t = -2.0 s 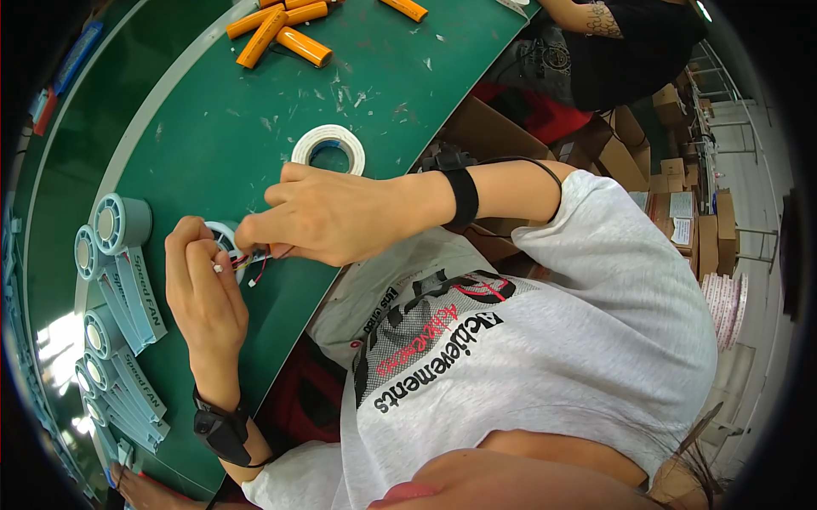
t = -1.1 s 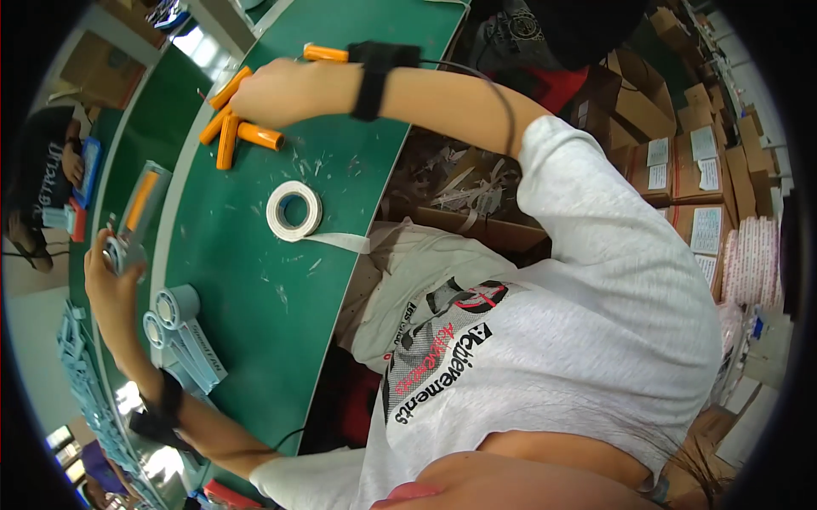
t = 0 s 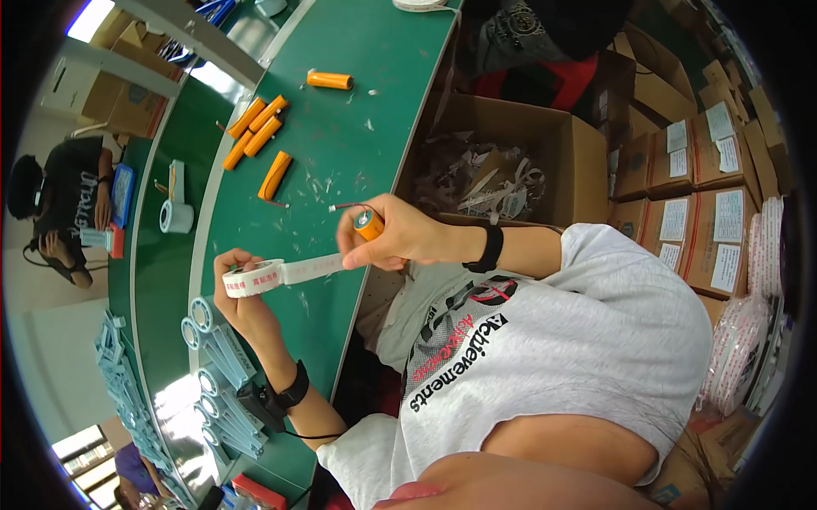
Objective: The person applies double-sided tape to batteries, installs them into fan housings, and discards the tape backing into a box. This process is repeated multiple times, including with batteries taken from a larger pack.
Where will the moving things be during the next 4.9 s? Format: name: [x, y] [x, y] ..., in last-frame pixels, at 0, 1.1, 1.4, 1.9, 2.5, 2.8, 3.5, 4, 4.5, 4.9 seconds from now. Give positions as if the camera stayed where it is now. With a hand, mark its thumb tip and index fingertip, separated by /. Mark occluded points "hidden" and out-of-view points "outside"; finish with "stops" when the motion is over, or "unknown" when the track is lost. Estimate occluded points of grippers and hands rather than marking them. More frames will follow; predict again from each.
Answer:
white double-sided tape roll: [253, 278] [273, 284] [291, 281] [323, 273] stops
light blue fan housing: [218, 334] [218, 334] [218, 334] [237, 339] [278, 319] [262, 324] [245, 332] [248, 343] [243, 321] [163, 252]
orange battery with wires: [369, 224] [242, 275] [269, 221] [271, 230] [212, 317] [194, 370] [219, 367] [232, 365] [239, 322] [209, 246]
left hand: [252, 261]/[247, 257] [273, 285]/[261, 271] [298, 277]/[280, 263] [237, 322]/[206, 286] [281, 335]/[271, 312] [284, 325]/[277, 314] [258, 319]/[252, 314] [261, 319]/[253, 312] [246, 333]/[221, 306] [163, 256]/[146, 264]
right hand: [346, 271]/[345, 263] [258, 254]/[254, 256] [275, 160]/[253, 164] [307, 243]/[269, 217] [287, 282]/[257, 270] [304, 328]/[273, 319] [305, 318]/[285, 314] [320, 314]/[287, 310] [296, 164]/[271, 156] [284, 188]/[270, 183]

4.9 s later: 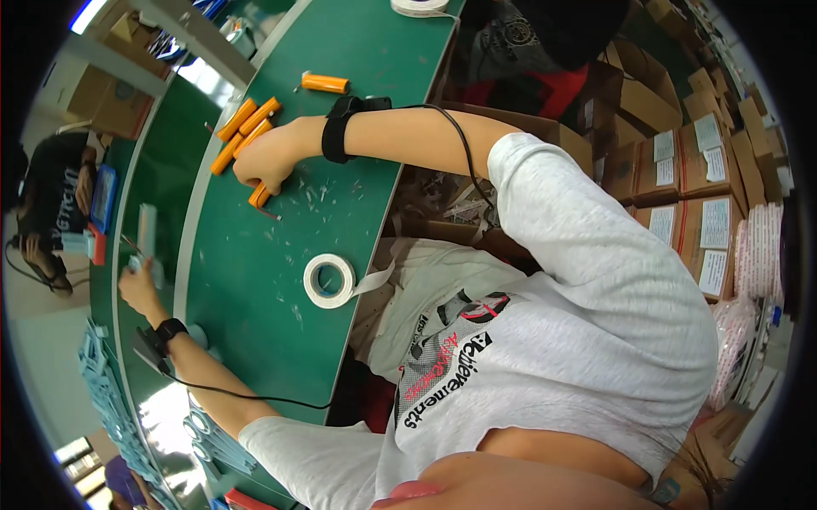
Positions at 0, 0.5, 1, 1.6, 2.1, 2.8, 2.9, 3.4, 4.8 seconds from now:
white double-sided tape roll: [329, 280] [331, 276] [277, 259] [254, 275] [282, 276] [319, 246] [319, 243] [378, 265] [310, 226]
light blue fan housing: [147, 252] [291, 1] stops
light blue fan housing: [196, 355] [196, 355] [196, 355] [196, 355] [196, 355] [196, 355] [196, 355] [196, 355] [258, 324]
orange battery with wires: [206, 250] [185, 156] [185, 156] [185, 156] [185, 156] [185, 156] [185, 156] [185, 156] hidden
orange battery with wires: [262, 193] [352, 200] [373, 248] [403, 151] [294, 236] [335, 140] [338, 136] [396, 69] [218, 344]
left hand: [147, 257]/[129, 265] [312, 279]/[299, 258] [253, 262]/[246, 250] [235, 279]/[234, 261] [264, 278]/[254, 257] [313, 249]/[300, 231] [315, 247]/[300, 229] [343, 262]/[335, 231] [285, 326]/[264, 317]
right hand: [277, 190]/[262, 184] [331, 224]/[326, 230] [353, 289]/[362, 287] [383, 186]/[368, 159] [277, 254]/[275, 245] [330, 114]/[292, 123] [335, 109]/[296, 117] [382, 53]/[344, 48] [292, 309]/[268, 311]

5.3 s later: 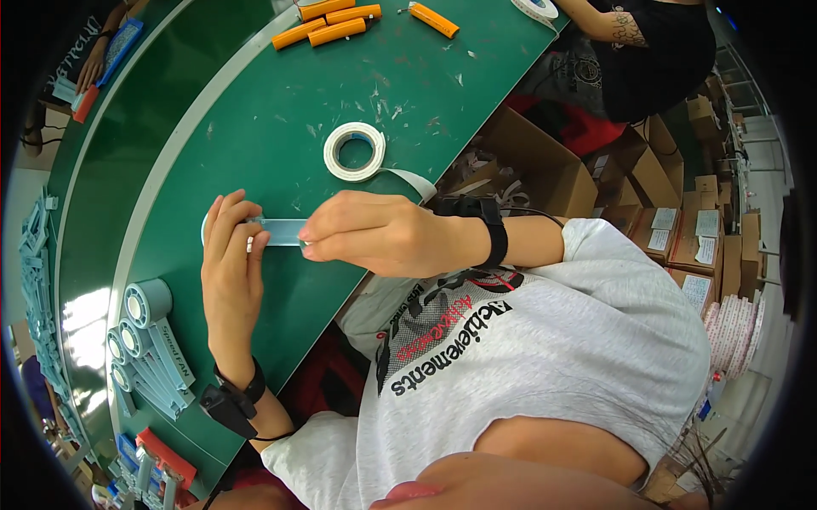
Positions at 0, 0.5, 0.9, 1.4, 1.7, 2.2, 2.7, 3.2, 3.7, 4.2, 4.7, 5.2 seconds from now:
white double-sided tape roll: [354, 150] [354, 150] [354, 150] [354, 150] [354, 150] [245, 170] [306, 233] [297, 176] [159, 218] [234, 201] [300, 196] [336, 184]
light blue fan housing: [269, 232] [255, 237] [285, 213] [136, 136] [256, 23] stops
orange battery with wires: [310, 240] [324, 212] [329, 203] [141, 108] outside stops
orange battery with wires: [434, 19] [434, 19] [434, 19] [415, 18] [465, 32] [430, 161] [417, 185] [433, 155] [436, 153] [449, 115] [322, 159] [424, 105]
left hand: [271, 235]/[259, 234] [234, 230]/[239, 196] [256, 240]/[251, 187] [128, 144]/[109, 134] [331, 149]/[367, 77] [250, 145]/[248, 129] [318, 207]/[323, 192] [303, 194]/[306, 161] [154, 204]/[157, 187] [222, 181]/[228, 165] [280, 189]/[287, 165] [332, 184]/[322, 152]
right hand: [330, 257]/[316, 251] [308, 267]/[273, 242] [328, 267]/[291, 227] [410, 27]/[418, 18] [442, 23]/[416, 21] [401, 209]/[396, 192] [374, 212]/[366, 177] [384, 166]/[381, 130] [407, 186]/[400, 182] [429, 89]/[396, 86] [310, 175]/[300, 145] [401, 49]/[372, 31]

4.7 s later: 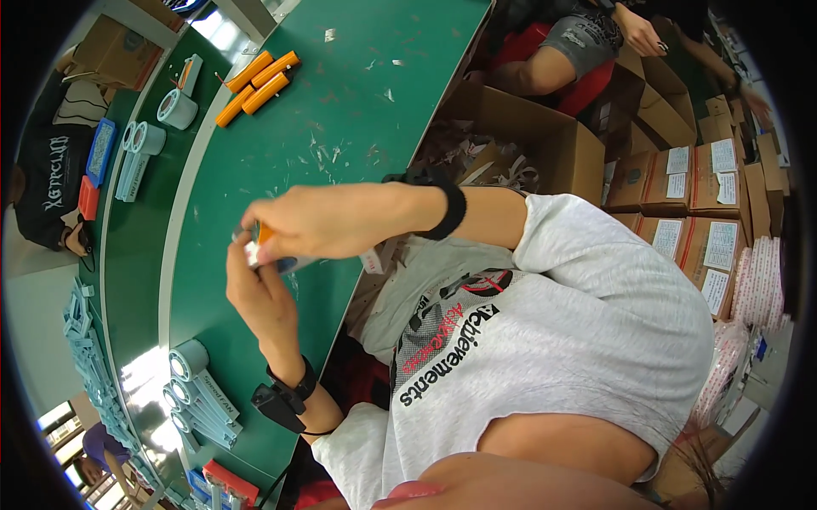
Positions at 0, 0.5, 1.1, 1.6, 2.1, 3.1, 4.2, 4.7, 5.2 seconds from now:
white double-sided tape roll: [274, 255] [297, 240] [308, 167] stops
light blue fan housing: [146, 152] [146, 152] [146, 152] [159, 143] [212, 290] [212, 290] [266, 248] [255, 259] [240, 255]
light blue fan housing: [129, 150] [129, 150] [129, 150] [135, 138] [186, 291] stops
orange battery with wires: [266, 233] [310, 175] [514, 61] [431, 63] [317, 226] [318, 248] [362, 205] hidden hidden
left hand: [255, 255]/[255, 234] [292, 242]/[277, 216] [218, 154]/[203, 103] [169, 170]/[131, 174] [301, 286]/[248, 261] [322, 262]/[262, 244] [260, 265]/[245, 233] [266, 262]/[256, 257] [244, 252]/[238, 254]
right hand: [262, 248]/[256, 218] [274, 130]/[257, 113] [490, 74]/[489, 76] [424, 110]/[415, 96] [301, 223]/[300, 195] [312, 272]/[280, 237] [370, 218]/[356, 204] [309, 256]/[285, 258] [292, 261]/[263, 259]

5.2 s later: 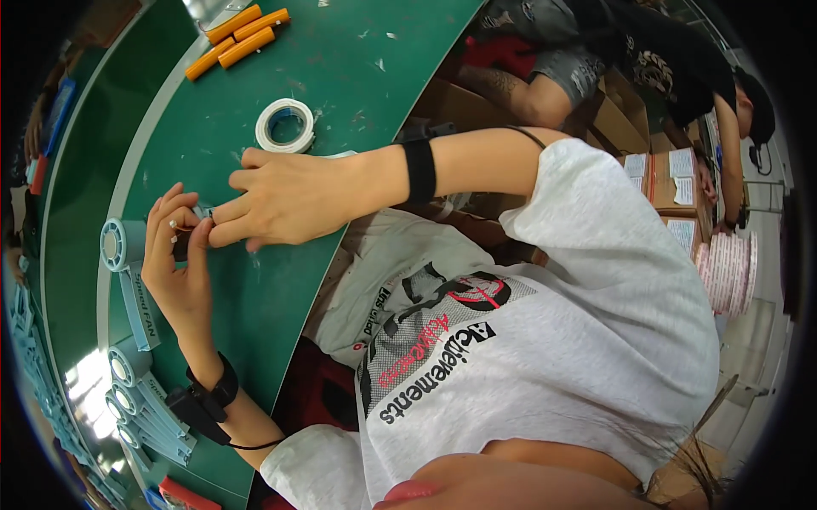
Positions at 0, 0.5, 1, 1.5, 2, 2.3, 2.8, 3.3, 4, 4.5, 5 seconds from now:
white double-sided tape roll: [285, 127] [285, 127] [285, 127] [285, 127] [285, 127] [246, 143] [241, 196] [251, 210] [278, 138] stops
light blue fan housing: [202, 219] [211, 220] [83, 185] [172, 10] stops
light blue fan housing: [130, 270] [130, 270] [130, 270] [130, 270] [130, 270] [130, 270] [130, 270] [130, 270] [217, 257] [215, 249] [223, 240]
orange battery with wires: hidden hidden [86, 152] [167, 25] [167, 25] [167, 25] [167, 25] [167, 25] [167, 25] hidden hidden
orange battery with wires: [246, 47] [246, 47] [224, 74] [355, 46] [364, 100] [354, 185] [310, 135] [295, 102] [334, 142] [244, 210] [240, 217]
left hand: [202, 223]/[195, 224] [206, 230]/[194, 201] [88, 201]/[69, 188] [301, 91]/[288, 60] [311, 104]/[312, 67] [243, 136]/[236, 118] [224, 183]/[230, 177] [243, 212]/[209, 195] [202, 261]/[162, 255] [229, 271]/[217, 250] [231, 247]/[214, 242]
right hand: [256, 237]/[223, 231] [289, 249]/[239, 223] [230, 75]/[220, 65] [335, 59]/[333, 50] [340, 130]/[339, 108] [356, 197]/[356, 182] [283, 147]/[272, 135] [277, 62]/[259, 75] [330, 147]/[309, 133] [252, 236]/[221, 218] [267, 225]/[247, 219]

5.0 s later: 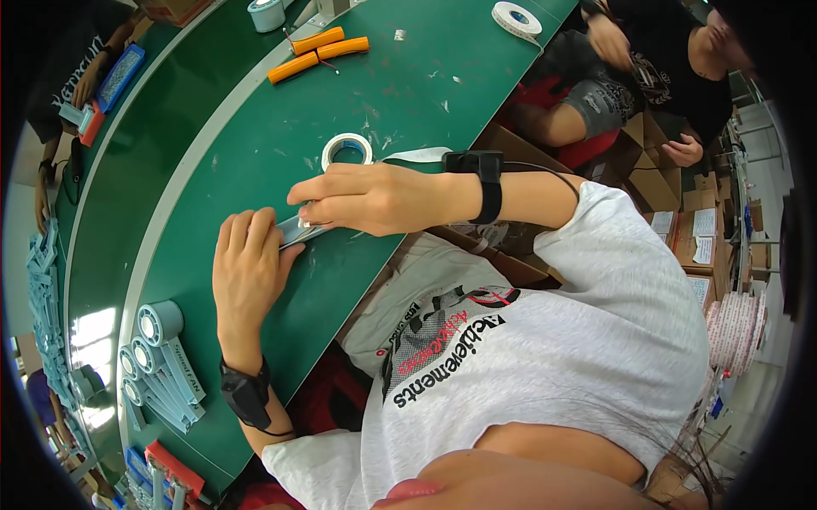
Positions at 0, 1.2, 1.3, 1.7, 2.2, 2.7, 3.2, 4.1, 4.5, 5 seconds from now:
light blue fan housing: [287, 233] [266, 243] [266, 242] [272, 235] [280, 226] [280, 229] [169, 118] outside stops
orange battery with wires: [310, 217] [302, 230] [294, 228] [302, 219] [312, 208] [326, 205] [346, 138] outside stops
orange battery with wires: hidden hidden hidden hidden hidden hidden hidden [367, 204] [391, 224] [396, 136]
left hand: [287, 242]/[273, 234] [257, 235]/[251, 238] [259, 235]/[254, 240] unknown
right hand: [329, 228]/[314, 220] [343, 229]/[317, 223] [345, 229]/[315, 225] [318, 246]/[280, 244] [368, 252]/[319, 242] [444, 100]/[422, 68] [333, 61]/[330, 52] [390, 234]/[370, 199] [401, 259]/[395, 226] [385, 153]/[394, 144]

